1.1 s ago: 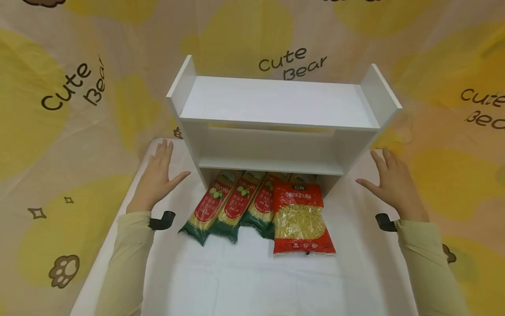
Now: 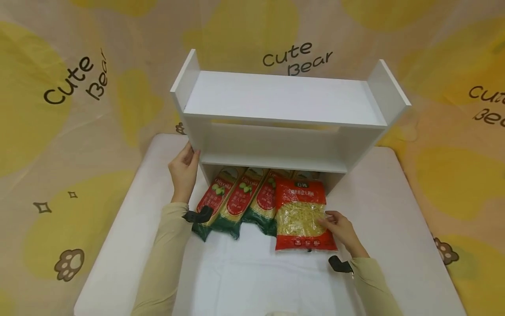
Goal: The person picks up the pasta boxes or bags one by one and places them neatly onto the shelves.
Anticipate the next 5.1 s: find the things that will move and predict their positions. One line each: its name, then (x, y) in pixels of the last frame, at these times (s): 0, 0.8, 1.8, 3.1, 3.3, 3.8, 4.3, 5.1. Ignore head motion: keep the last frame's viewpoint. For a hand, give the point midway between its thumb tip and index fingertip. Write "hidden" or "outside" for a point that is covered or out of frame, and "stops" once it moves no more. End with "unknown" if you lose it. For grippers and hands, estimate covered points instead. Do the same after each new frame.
red bag of fusilli pasta: (302, 216) (302, 216) (298, 216) (291, 167) (284, 135) (257, 89) (232, 90) (226, 92)
right hand: (319, 217) (310, 210) (306, 207) (312, 147) (301, 117) (270, 67) (241, 70) (254, 79)

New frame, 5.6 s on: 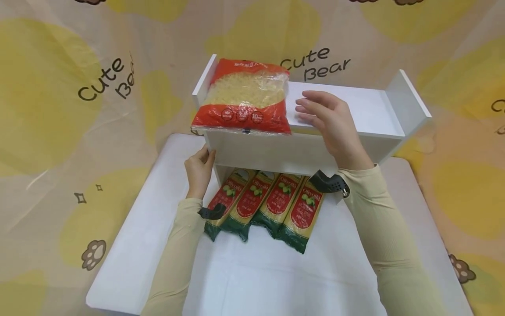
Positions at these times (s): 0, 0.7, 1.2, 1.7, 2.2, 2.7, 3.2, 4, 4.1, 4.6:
right hand: (299, 97) (332, 145) (328, 181) (319, 199) (320, 211) (318, 213) (311, 210) (305, 206) (305, 207) (304, 213)

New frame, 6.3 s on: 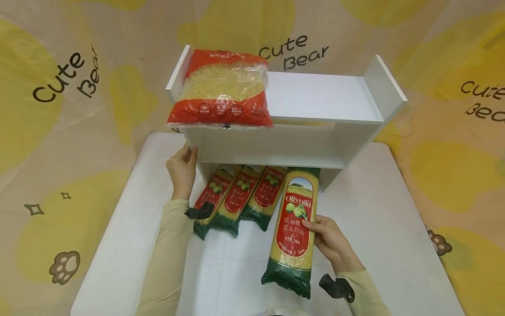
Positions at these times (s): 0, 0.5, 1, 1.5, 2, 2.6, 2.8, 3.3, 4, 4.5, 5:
green Olivoila spaghetti pack: (294, 228) (297, 236) (300, 240) (306, 226) (310, 183) (301, 141) (299, 131) (299, 122) (300, 121) (296, 110) (294, 107)
right hand: (296, 219) (302, 225) (303, 230) (310, 219) (316, 175) (306, 129) (306, 118) (305, 110) (309, 139) (305, 127) (303, 122)

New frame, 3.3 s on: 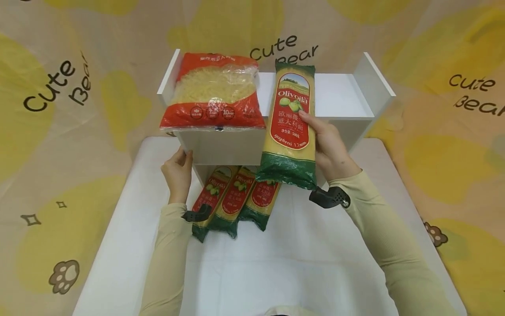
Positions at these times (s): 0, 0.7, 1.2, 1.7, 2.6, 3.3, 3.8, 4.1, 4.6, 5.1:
green Olivoila spaghetti pack: (291, 121) (292, 120) (288, 109) stops
right hand: (296, 110) (301, 138) (296, 126) (295, 121) (308, 148) (304, 170) (305, 182) (304, 187) (290, 199) (280, 202)

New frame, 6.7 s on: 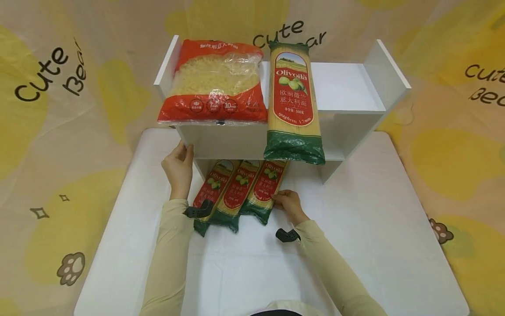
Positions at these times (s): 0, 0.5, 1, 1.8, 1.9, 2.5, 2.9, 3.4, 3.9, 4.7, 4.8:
green Olivoila spaghetti pack: (266, 185) (267, 187) (270, 191) (272, 194) (273, 196) (273, 199) (273, 201) (275, 206) (276, 211) (288, 221) (291, 223)
right hand: (270, 196) (272, 199) (273, 200) (274, 202) (275, 202) (272, 204) (272, 207) (275, 211) (275, 216) (288, 225) (291, 225)

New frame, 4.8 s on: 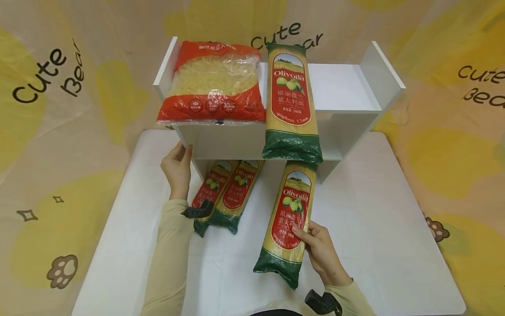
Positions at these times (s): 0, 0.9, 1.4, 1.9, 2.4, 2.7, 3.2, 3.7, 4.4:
green Olivoila spaghetti pack: (290, 221) (315, 235) (328, 229) (347, 218) (344, 199) (346, 184) (354, 147) (347, 113) (346, 110)
right hand: (290, 225) (315, 239) (328, 237) (344, 233) (348, 208) (351, 192) (359, 154) (351, 121) (358, 131)

